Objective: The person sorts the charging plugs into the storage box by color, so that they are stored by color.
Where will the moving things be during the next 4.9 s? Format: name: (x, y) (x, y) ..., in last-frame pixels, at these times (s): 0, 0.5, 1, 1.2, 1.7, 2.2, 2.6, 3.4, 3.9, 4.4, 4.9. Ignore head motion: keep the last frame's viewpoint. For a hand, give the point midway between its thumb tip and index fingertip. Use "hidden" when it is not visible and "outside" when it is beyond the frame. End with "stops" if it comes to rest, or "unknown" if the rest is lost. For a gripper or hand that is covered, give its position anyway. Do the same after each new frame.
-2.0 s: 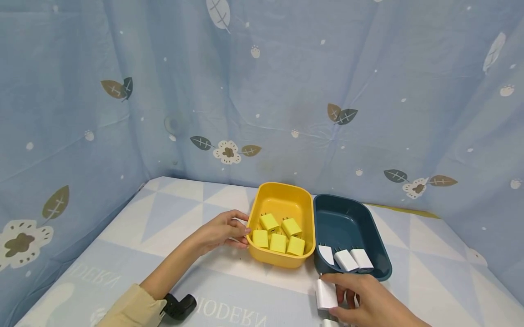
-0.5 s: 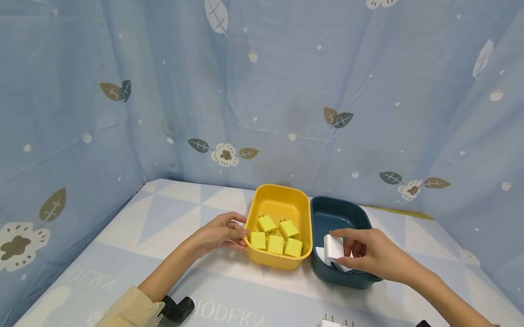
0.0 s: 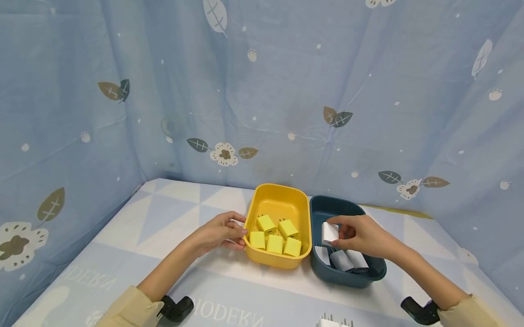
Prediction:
right hand: (327, 235) (321, 230) (317, 231) (318, 232) (318, 230) (321, 237) (321, 253) (318, 314) outside outside outside

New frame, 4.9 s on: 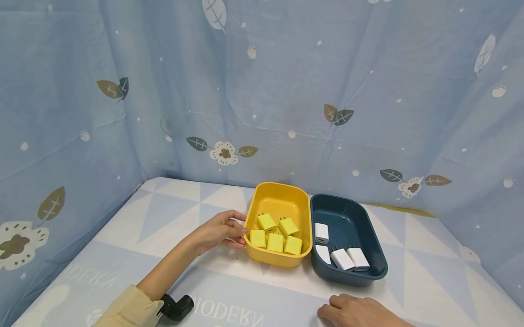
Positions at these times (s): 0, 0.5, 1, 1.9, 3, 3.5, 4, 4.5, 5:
white charging plug: hidden (318, 319) (317, 318) (316, 318) (334, 285) (340, 258) (343, 243) (341, 237) (338, 236)
right hand: outside outside outside outside (330, 289) (338, 260) (340, 245) (337, 238) (334, 238)

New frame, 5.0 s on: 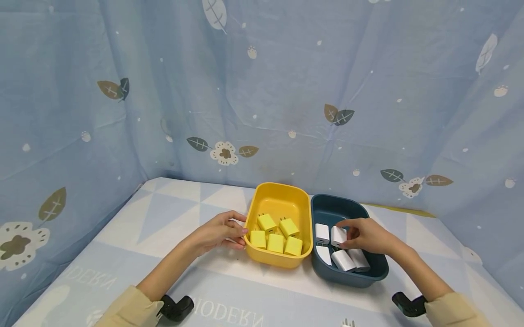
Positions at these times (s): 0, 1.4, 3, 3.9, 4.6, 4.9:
white charging plug: (349, 325) (349, 325) (349, 325) (341, 324) (351, 303) (355, 282)
right hand: (335, 238) (338, 262) outside outside (345, 302) (348, 284)

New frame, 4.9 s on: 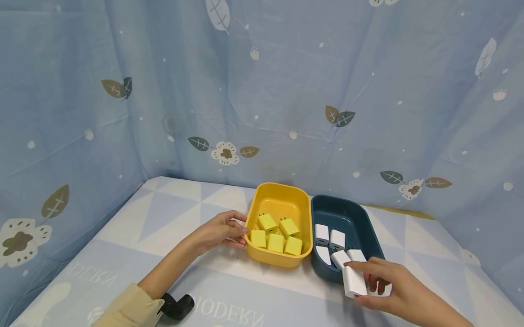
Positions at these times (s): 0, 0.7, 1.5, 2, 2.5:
white charging plug: (355, 282) (360, 247) (357, 229) (355, 229) (352, 236)
right hand: (348, 284) (355, 252) (351, 231) (350, 232) (349, 237)

